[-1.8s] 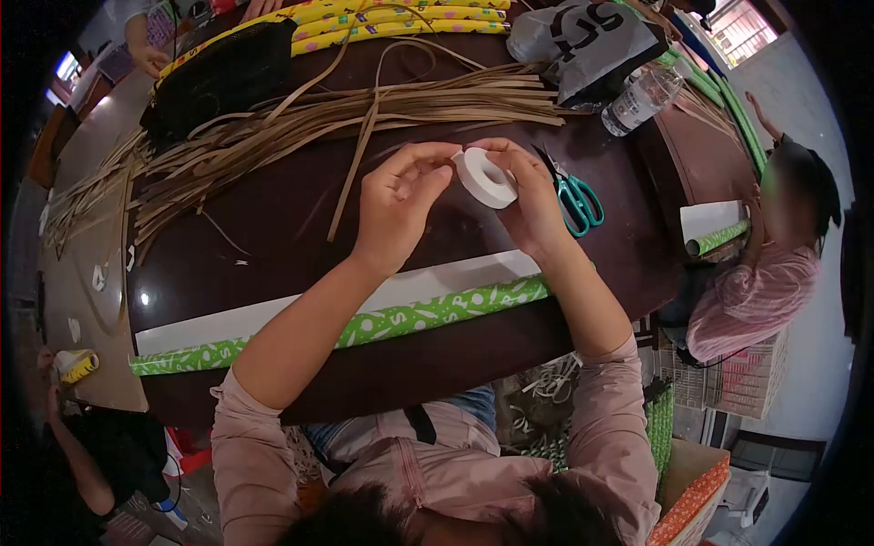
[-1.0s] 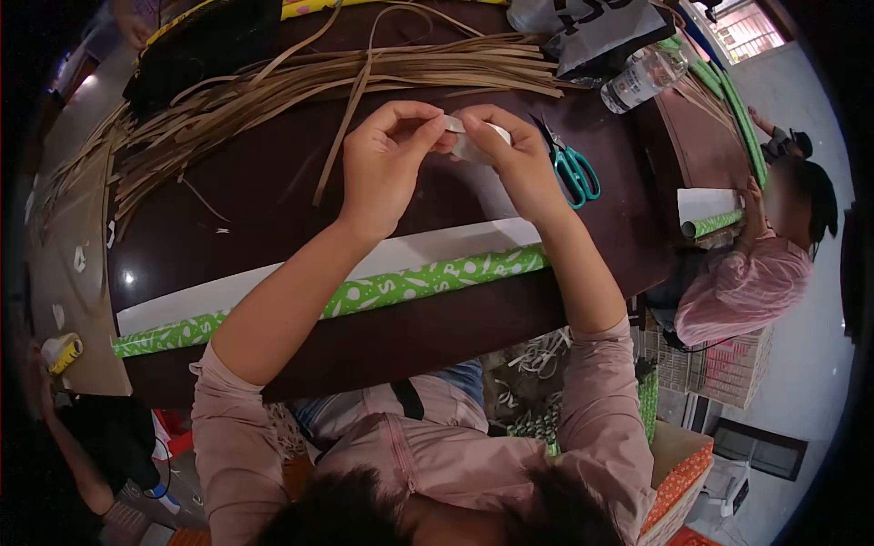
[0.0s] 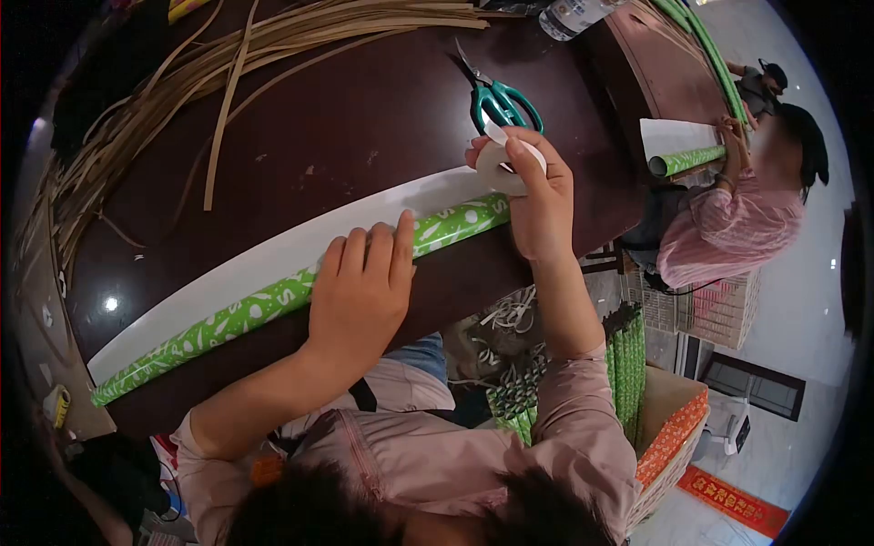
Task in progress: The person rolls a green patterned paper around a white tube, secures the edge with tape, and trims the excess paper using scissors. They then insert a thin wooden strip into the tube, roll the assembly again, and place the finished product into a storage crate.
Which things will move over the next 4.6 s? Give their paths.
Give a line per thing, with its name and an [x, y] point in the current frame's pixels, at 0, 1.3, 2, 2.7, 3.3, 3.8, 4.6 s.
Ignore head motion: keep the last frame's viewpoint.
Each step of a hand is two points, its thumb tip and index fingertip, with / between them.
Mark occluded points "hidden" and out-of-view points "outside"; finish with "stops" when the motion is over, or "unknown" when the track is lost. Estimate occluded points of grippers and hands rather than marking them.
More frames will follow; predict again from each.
white tape roll: [509, 167] [544, 187] [528, 200] [491, 260] [465, 233] [467, 232] [477, 265]
green patterned paper tube: [311, 284] [337, 326] [324, 323] [322, 330] [316, 335] [319, 335] [302, 341]
left hand: [384, 268]/[401, 215] [360, 310]/[369, 281] [356, 310]/[366, 280] [360, 308]/[365, 281] [362, 311]/[364, 284] stops
right hand: [514, 141]/[492, 132] [586, 161]/[588, 135] [557, 149]/[569, 125] [419, 253]/[415, 247] [395, 241]/[402, 236] [397, 238]/[406, 235] [410, 232]/[412, 225]

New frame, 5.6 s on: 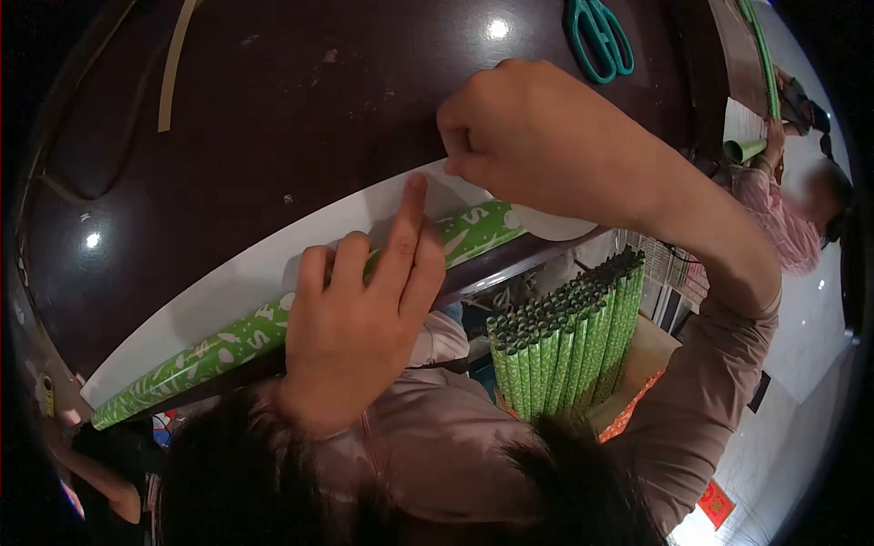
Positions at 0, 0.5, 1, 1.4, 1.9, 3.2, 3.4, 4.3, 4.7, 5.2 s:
white tape roll: [556, 221] [565, 227] [607, 180] [633, 165] [605, 158] hidden hidden [607, 135] stops
green patterned paper tube: [311, 300] [311, 304] [335, 290] [352, 276] [376, 265] [368, 272] [363, 281] [248, 325] [224, 312] [287, 309]
left hand: [397, 267]/[408, 227] [399, 275]/[415, 227] [399, 275]/[413, 229] [406, 273]/[420, 231] [407, 264]/[415, 227] [411, 264]/[418, 229] [407, 264]/[416, 230] [402, 284]/[421, 246] [399, 280]/[416, 245] [382, 262]/[401, 233]
right hand: [468, 146]/[473, 142] [475, 168]/[497, 138] [556, 175]/[564, 160] [587, 158]/[586, 143] [569, 148]/[592, 146] [573, 147]/[590, 149] [575, 148]/[590, 146] [625, 164]/[635, 118] [482, 238]/[488, 202] [482, 254]/[483, 221]

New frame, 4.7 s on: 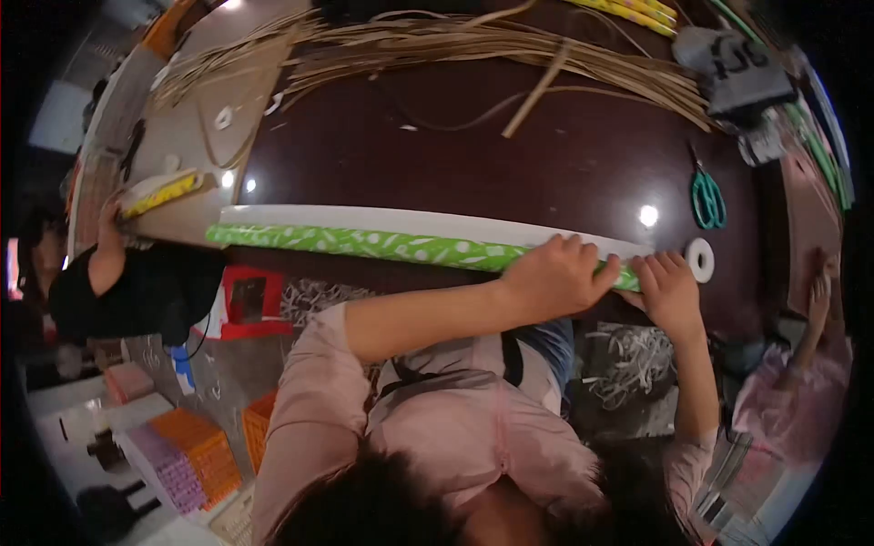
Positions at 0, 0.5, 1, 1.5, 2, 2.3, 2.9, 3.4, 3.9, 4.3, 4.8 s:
white tape roll: [699, 259] [699, 259] [699, 259] [699, 259] [692, 261] [704, 257] [724, 251] [729, 243] stops
green patterned paper tube: [457, 253] [526, 257] [525, 267] [546, 269] [540, 270] [539, 271] [530, 268] [479, 255] [541, 256] [550, 275] [542, 269]
left hand: [587, 276]/[605, 257] [579, 268]/[596, 254] [649, 243]/[642, 227] [666, 259]/[665, 255] [673, 262]/[668, 259] [672, 259]/[666, 255] [675, 260]/[669, 258] [720, 219]/[710, 223] [435, 243]/[454, 213] [387, 265]/[400, 230] [392, 268]/[407, 242]
right hand: [623, 292]/[636, 263] [622, 297]/[633, 267] [620, 297]/[628, 275] [622, 299]/[636, 277] [683, 272]/[689, 267] [677, 278]/[682, 272] [723, 258]/[738, 231] [557, 309]/[562, 248] [663, 310]/[685, 286] [694, 312]/[713, 284] [421, 224]/[413, 205]

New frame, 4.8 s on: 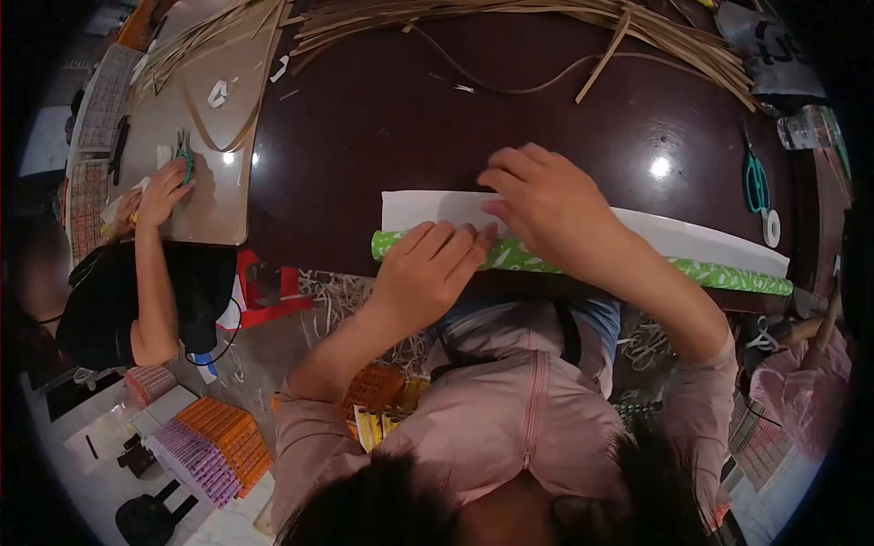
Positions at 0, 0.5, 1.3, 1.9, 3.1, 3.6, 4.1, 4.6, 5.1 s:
green patterned paper tube: [635, 265] [609, 265] [590, 262] [582, 256] [605, 261] [645, 259] [633, 261] [628, 245] [619, 243]
long white tape backing strip: hidden hidden hidden hidden [441, 179] [764, 275] [785, 324] [818, 323] [761, 376]
left hand: [464, 261]/[482, 230] [473, 270]/[480, 235] [389, 217]/[339, 175] [387, 220]/[325, 178] [462, 264]/[460, 223] [430, 252]/[441, 217] [386, 240]/[405, 209] [387, 235]/[400, 204] [359, 232]/[372, 203]
right hand: [499, 210]/[490, 188] [400, 202]/[393, 194] [394, 211]/[392, 199] [394, 215]/[388, 206] [448, 144]/[463, 141] [832, 318]/[829, 322] unknown

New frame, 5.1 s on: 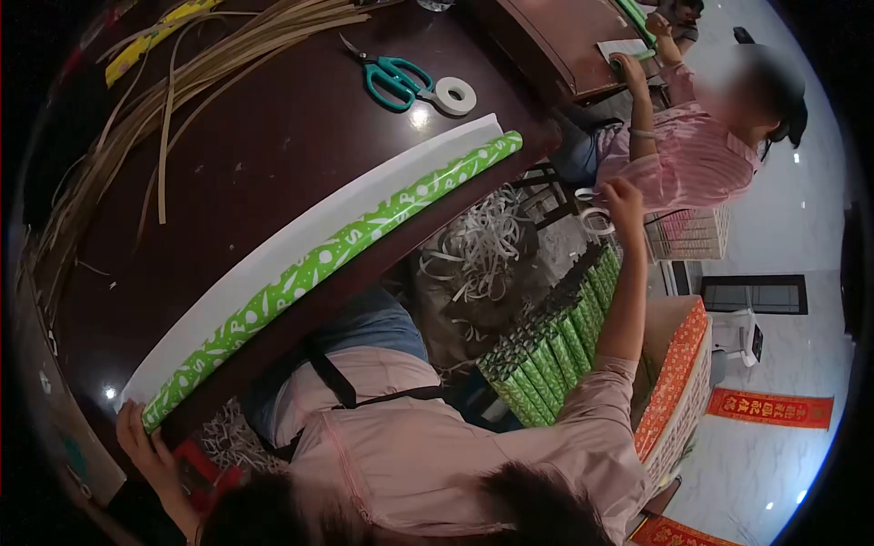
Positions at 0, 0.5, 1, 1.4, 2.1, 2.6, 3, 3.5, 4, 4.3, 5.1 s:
green patterned paper tube: [325, 257] [313, 271] [304, 282] [304, 274] stops
left hand: [147, 427]/[136, 404] [144, 443]/[131, 421] [349, 196]/[346, 165] [380, 177]/[370, 172] [382, 183]/[381, 172] [387, 191]/[389, 176] [380, 175]/[390, 118] [379, 176]/[384, 122] [382, 172]/[385, 122] [381, 167]/[381, 118] [384, 174]/[382, 116]
right hand: [608, 181]/[604, 178] [442, 205]/[426, 172] [435, 211]/[424, 184] [425, 211]/[414, 184] [402, 176]/[402, 160] [410, 160]/[407, 150] [409, 167]/[404, 154] [402, 170]/[398, 159] [403, 174]/[396, 161] [401, 173]/[397, 162] [404, 174]/[403, 162]

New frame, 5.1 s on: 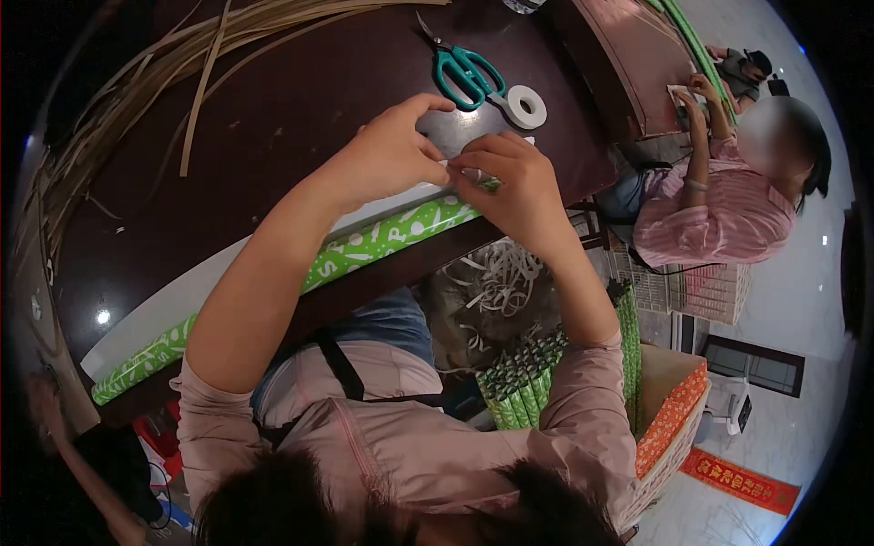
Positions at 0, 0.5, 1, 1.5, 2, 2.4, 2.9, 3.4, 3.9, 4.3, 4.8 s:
white tape roll: [526, 106] [526, 106] [526, 106] [526, 106] [526, 106] [526, 106] [529, 106] [534, 104] [522, 126] stops
green patterned paper tube: [324, 263] [322, 265] [321, 263] [332, 259] [345, 248] [337, 250] [346, 254] [346, 253] [347, 253] [341, 260] [337, 258]
teal-handled scissors: [460, 67] [460, 67] [460, 67] [460, 67] [460, 67] [460, 67] [457, 63] [567, 69] [614, 77] [637, 82] [524, 103]
left hand: [438, 175]/[447, 111] [427, 170]/[445, 104] [424, 172]/[446, 114] [423, 171]/[448, 118] [432, 172]/[456, 133] [439, 93]/[449, 68] [443, 173]/[464, 121] [451, 161]/[460, 132] [454, 165]/[459, 147] stops
right hand: [459, 180]/[462, 167] [456, 176]/[461, 168] [577, 115]/[582, 119] [628, 202]/[637, 196] [525, 157]/[534, 128] [524, 155]/[534, 125] [458, 69]/[487, 60] [572, 77]/[552, 68] [607, 79]/[594, 72] [699, 114]/[605, 71] [522, 114]/[541, 92]

